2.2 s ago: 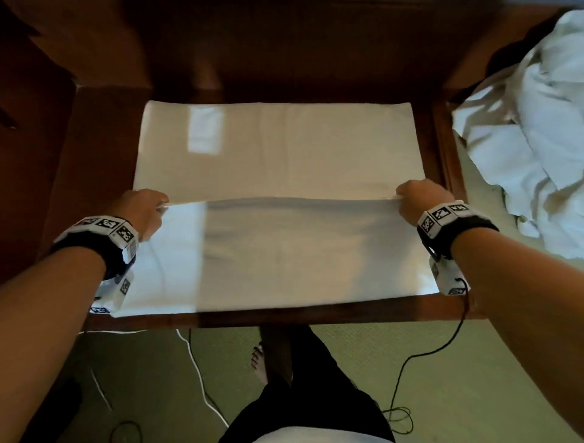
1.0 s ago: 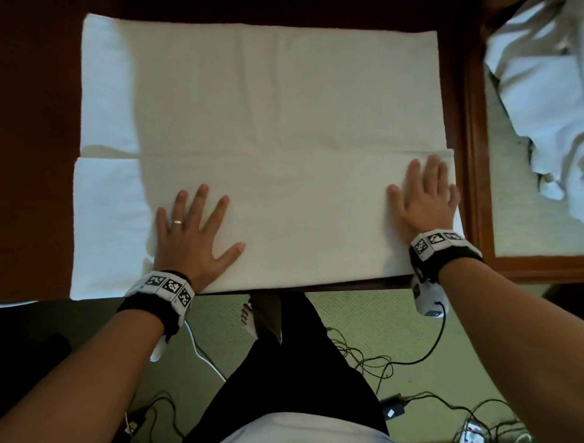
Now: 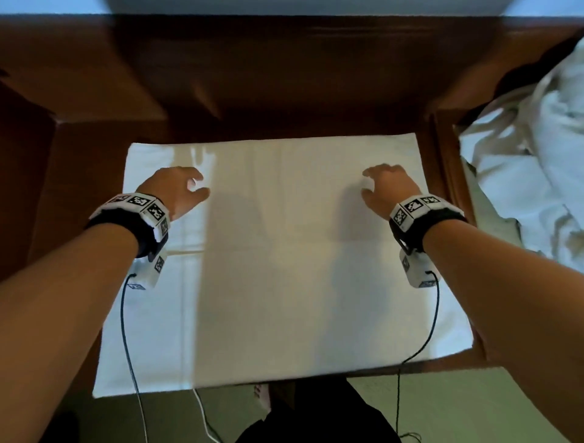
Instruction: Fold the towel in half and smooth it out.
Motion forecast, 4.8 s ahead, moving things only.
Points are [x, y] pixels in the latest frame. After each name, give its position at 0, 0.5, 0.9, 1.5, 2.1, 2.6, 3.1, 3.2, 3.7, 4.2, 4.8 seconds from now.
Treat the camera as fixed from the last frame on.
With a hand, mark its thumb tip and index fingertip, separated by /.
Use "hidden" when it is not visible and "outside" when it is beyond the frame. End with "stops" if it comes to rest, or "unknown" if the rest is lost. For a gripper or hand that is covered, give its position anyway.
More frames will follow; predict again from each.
white hotel towel with gold lettering: [283, 256] [285, 254] [285, 239] [277, 280] [278, 286] [282, 287] [280, 297] [273, 299] [261, 297] [245, 287] [345, 222]
left hand: [208, 188]/[200, 177] [206, 168]/[201, 159] [186, 156]/[170, 155] [185, 355]/[194, 325] [183, 367]/[201, 334] [140, 383]/[154, 345] [196, 350]/[181, 310] [179, 354]/[162, 314] [259, 333]/[237, 291] [248, 313]/[225, 275] [271, 325]/[268, 302]
right hand: [367, 188]/[365, 171] [376, 157]/[377, 147] [399, 143]/[398, 137] [410, 339]/[411, 320] [429, 346]/[412, 305] [360, 346]/[345, 318] [302, 340]/[306, 300] [298, 346]/[302, 303] [390, 309]/[405, 278] [408, 293]/[417, 291] [445, 129]/[460, 112]

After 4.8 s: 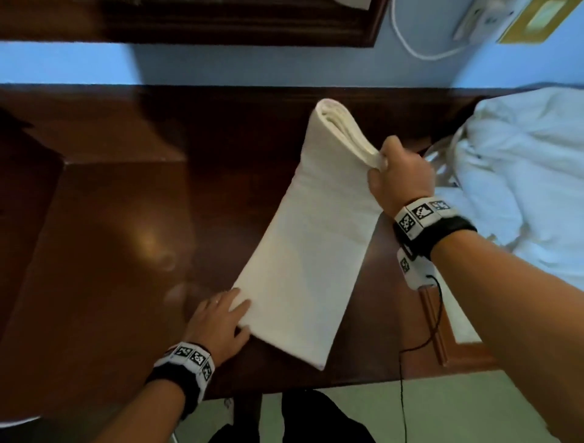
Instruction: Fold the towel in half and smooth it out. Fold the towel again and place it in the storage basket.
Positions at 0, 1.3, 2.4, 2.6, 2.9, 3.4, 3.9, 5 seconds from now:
white hotel towel with gold lettering: [308, 242] [306, 280] [312, 279] [313, 279] [309, 285] [394, 286] outside outside
left hand: [245, 336]/[244, 318] [234, 349]/[241, 336] [292, 263]/[286, 230] [282, 276]/[256, 265] [287, 308]/[266, 299] [393, 303]/[359, 270] outside outside
right hand: [374, 167]/[384, 155] [334, 386]/[334, 366] [341, 269]/[353, 248] [348, 289]/[369, 281] [327, 318]/[347, 326] [446, 321]/[458, 319] outside outside

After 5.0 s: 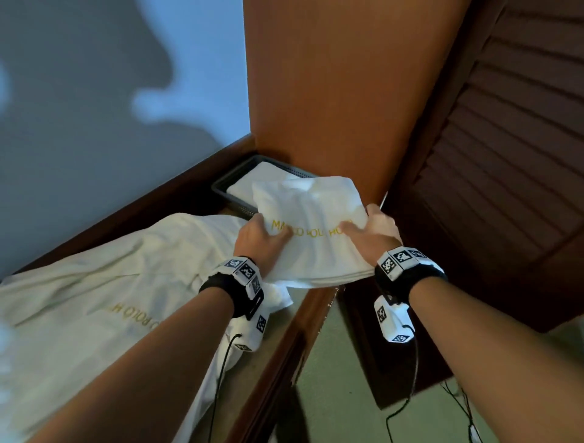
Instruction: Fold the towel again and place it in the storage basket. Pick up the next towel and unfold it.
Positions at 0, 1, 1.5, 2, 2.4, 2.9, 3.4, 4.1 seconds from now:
white hotel towel with gold lettering: [312, 230] [276, 190] [272, 189] [278, 191] stops
white hotel towel with gold lettering: [114, 306] [114, 306] [114, 306] [114, 306] [114, 306] [114, 306] [108, 373] outside
left hand: [291, 225]/[274, 229] [290, 202]/[280, 204] [297, 203]/[274, 187] [275, 201]/[266, 200] [175, 228]/[172, 235] [105, 314]/[100, 309] [58, 303]/[54, 275] unknown
right hand: [342, 221]/[361, 220] [300, 179]/[300, 175] [303, 186]/[295, 175] [302, 194]/[300, 188] [237, 205]/[233, 203] [177, 289]/[190, 287] [116, 271]/[103, 282] unknown

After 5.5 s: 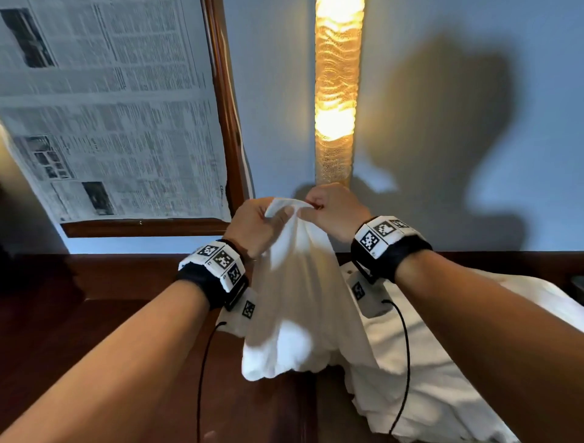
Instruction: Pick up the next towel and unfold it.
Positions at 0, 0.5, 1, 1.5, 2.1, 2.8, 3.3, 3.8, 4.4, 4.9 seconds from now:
white hotel towel with gold lettering: [306, 297] [291, 294] [272, 299] [277, 313] [329, 374] [210, 395] outside outside outside outside
left hand: [292, 209]/[287, 225] [181, 186]/[176, 207] [222, 233]/[225, 249] [202, 221]/[211, 242] [309, 234]/[309, 268] [100, 293]/[126, 321] outside outside outside outside
right hand: [302, 212]/[313, 220] [369, 263]/[366, 265] [214, 219]/[230, 232] [375, 325]/[366, 325] [318, 298]/[340, 305] [146, 300]/[115, 313] outside outside outside outside

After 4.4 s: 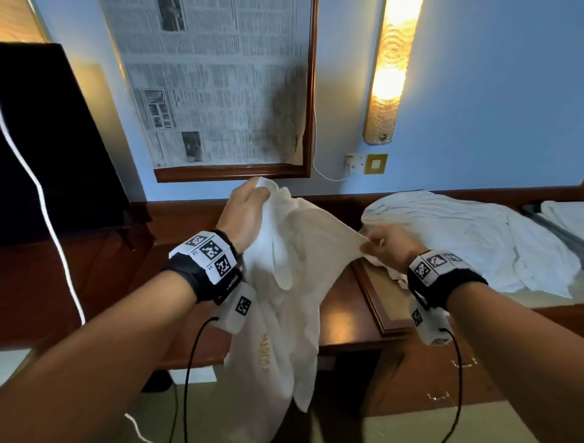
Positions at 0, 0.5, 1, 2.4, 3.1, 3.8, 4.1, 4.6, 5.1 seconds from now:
white hotel towel with gold lettering: [285, 292] [285, 308] [270, 273] [283, 313] [228, 297] [253, 309] [271, 322] [258, 301] [258, 333]
left hand: [268, 188]/[271, 193] [230, 155]/[237, 155] [238, 120]/[240, 117] [273, 207]/[255, 223] [210, 187]/[205, 206] [221, 195]/[220, 213] [282, 219]/[284, 228] [237, 199]/[234, 217] [225, 226]/[218, 242]
right hand: [363, 245]/[365, 252] [308, 118]/[297, 120] [250, 101]/[239, 112] [288, 208]/[282, 212] [288, 293]/[291, 294] [325, 286]/[322, 287] [280, 236]/[283, 245] [301, 320]/[306, 331] [348, 335]/[343, 329]

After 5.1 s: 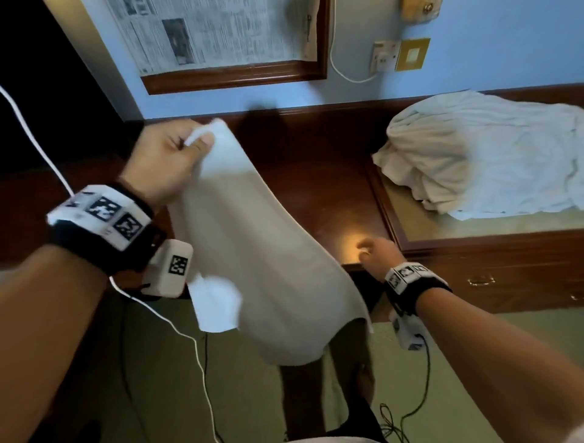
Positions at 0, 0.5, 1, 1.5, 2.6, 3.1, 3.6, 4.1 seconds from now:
white hotel towel with gold lettering: [260, 256] [252, 272] [320, 224] [311, 256] [283, 267] [267, 283] [258, 240] [267, 185]
left hand: [211, 132]/[206, 155] [268, 163]/[255, 182] [304, 232]/[303, 237] [330, 162]/[326, 169] [173, 195]/[176, 200] [100, 233]/[117, 233] [101, 193]/[108, 190] [150, 126]/[155, 125]
right hand: [362, 256]/[357, 250] [272, 162]/[282, 176] [315, 37]/[309, 47] [324, 204]/[319, 197] [368, 193]/[370, 199] [421, 209]/[420, 209] [411, 174]/[411, 169] [368, 106]/[368, 102]

